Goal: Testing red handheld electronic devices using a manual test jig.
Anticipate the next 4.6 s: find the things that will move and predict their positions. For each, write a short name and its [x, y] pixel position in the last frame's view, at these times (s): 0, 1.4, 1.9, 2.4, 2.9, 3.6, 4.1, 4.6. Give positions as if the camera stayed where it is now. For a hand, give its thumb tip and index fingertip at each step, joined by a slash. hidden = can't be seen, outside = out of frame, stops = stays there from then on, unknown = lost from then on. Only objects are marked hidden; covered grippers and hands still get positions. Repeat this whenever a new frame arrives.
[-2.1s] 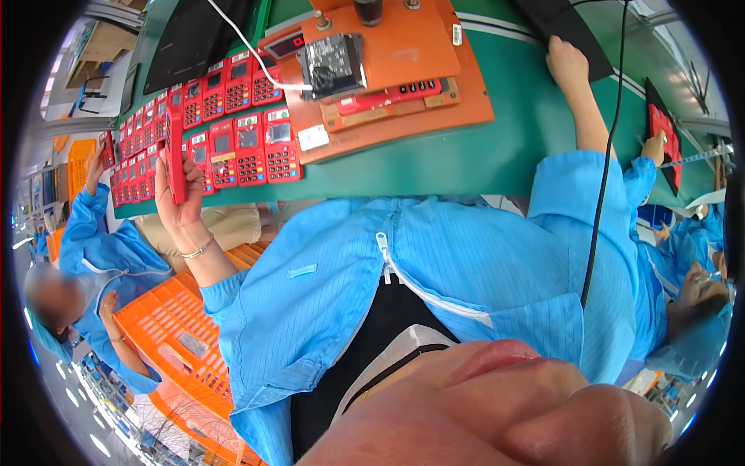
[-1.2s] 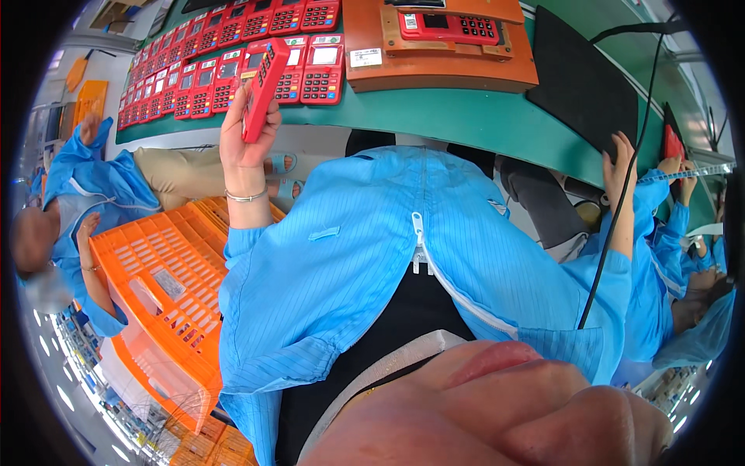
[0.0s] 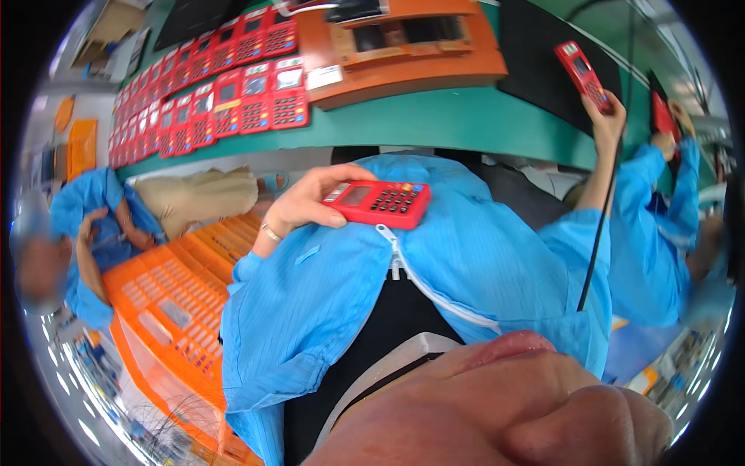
red handheld keypad device: [584, 77] hidden hidden [605, 86] stops
red handheld keypad device: [377, 203] [383, 37] [389, 39] [389, 39] [389, 39] [389, 39] [389, 39] [505, 35]
red handheld keypad device: [281, 31] hidden hidden [283, 40] [245, 17] [332, 179] [310, 143] [305, 109]
left hand: [342, 226]/[372, 178] [379, 59]/[363, 19] [298, 20]/[280, 12] [298, 27]/outside [250, 12]/outside [300, 150]/[314, 146] [253, 149]/[280, 132] [242, 100]/[271, 97]

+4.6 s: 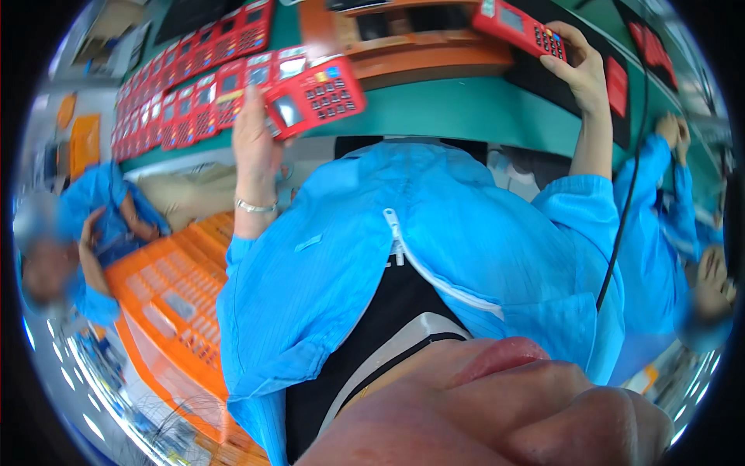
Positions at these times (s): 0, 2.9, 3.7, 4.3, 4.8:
red handheld keypad device: [519, 29] [583, 59] stops
red handheld keypad device: [312, 98] [397, 27] stops
red handheld keypad device: [293, 64] [293, 64] [290, 75] [260, 106] [337, 176]
left hand: [247, 88]/[278, 85] [298, 93]/[267, 70] [314, 63]/[302, 28] [266, 86]/[259, 73] [315, 175]/[337, 143]
right hand: [543, 59]/[548, 30] outside outside unknown

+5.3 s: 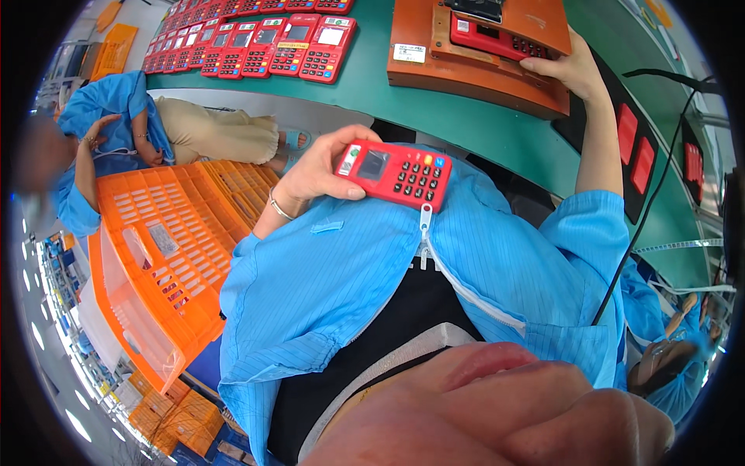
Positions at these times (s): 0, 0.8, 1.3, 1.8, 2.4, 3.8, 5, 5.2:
red handheld keypad device: [498, 41] [470, 126] stops
red handheld keypad device: [393, 172] [498, 39] [491, 41] [488, 39] [488, 39] [488, 39] [609, 125] [603, 119]
red handheld keypad device: [328, 49] [328, 49] [328, 49] [328, 49] [325, 49] [327, 44] [500, 44] [498, 42]
left hand: [360, 196]/[377, 138] [479, 47]/outside [469, 46]/outside [356, 40]/[328, 24] [364, 32]/[359, 16] [318, 67]/[295, 44] [473, 49]/[468, 16] [471, 49]/[469, 14]
right hand: [528, 62]/[534, 23] [491, 155]/[500, 109] unknown

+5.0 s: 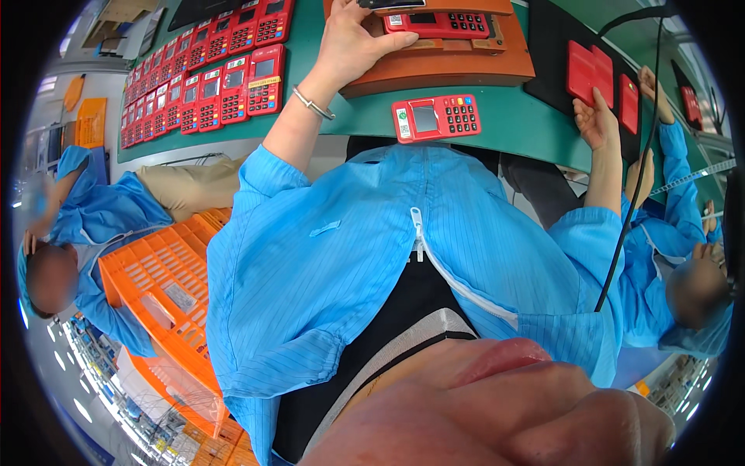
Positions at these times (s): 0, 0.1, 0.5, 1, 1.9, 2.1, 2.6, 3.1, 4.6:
red handheld keypad device: [436, 23] [433, 22] [425, 34] [425, 34] [425, 34] [425, 34] [425, 34] [425, 34] [549, 60]
red keypad device with yellow label: [265, 80] [265, 80] [265, 80] [267, 63] [288, 66] [294, 71] [298, 58] [297, 79] [258, 75]
left hand: [413, 37]/[398, 5] [410, 38]/[397, 3] [393, 37]/outside [285, 65]/[252, 60] [266, 48]/[260, 48] [268, 53]/[260, 70] [256, 50]/[277, 58] [259, 71]/[273, 77] [228, 104]/[223, 83]

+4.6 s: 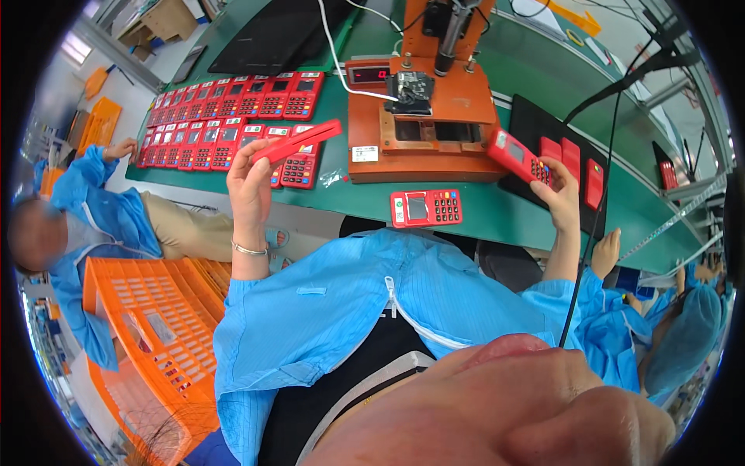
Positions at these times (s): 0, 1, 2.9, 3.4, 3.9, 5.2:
red keypad device with yellow label: [297, 142] [336, 165] [437, 132] stops
left hand: [263, 159]/[262, 138] [275, 144]/[298, 151] [418, 139]/[418, 105] [368, 155]/[353, 124] [383, 208]/[377, 183] [404, 239]/[405, 193]
right hand: [532, 182]/[536, 161] [512, 165]/[527, 154] unknown

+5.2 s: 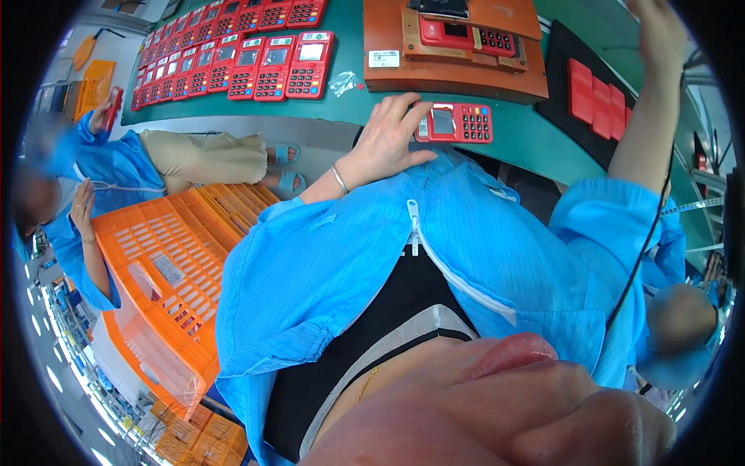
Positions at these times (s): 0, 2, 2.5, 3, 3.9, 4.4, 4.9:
red handheld keypad device: [454, 122] [463, 34] [477, 38] [478, 47] stops
red handheld keypad device: [310, 64] [310, 64] [310, 64] [310, 64] [335, 47] [330, 56] [329, 51]
left hand: [429, 154]/[433, 104] [435, 44]/[417, 0] [458, 39]/outside [360, 59]/[336, 30] [353, 52]/[339, 25] [348, 41]/[336, 20] [337, 18]/[316, 10]

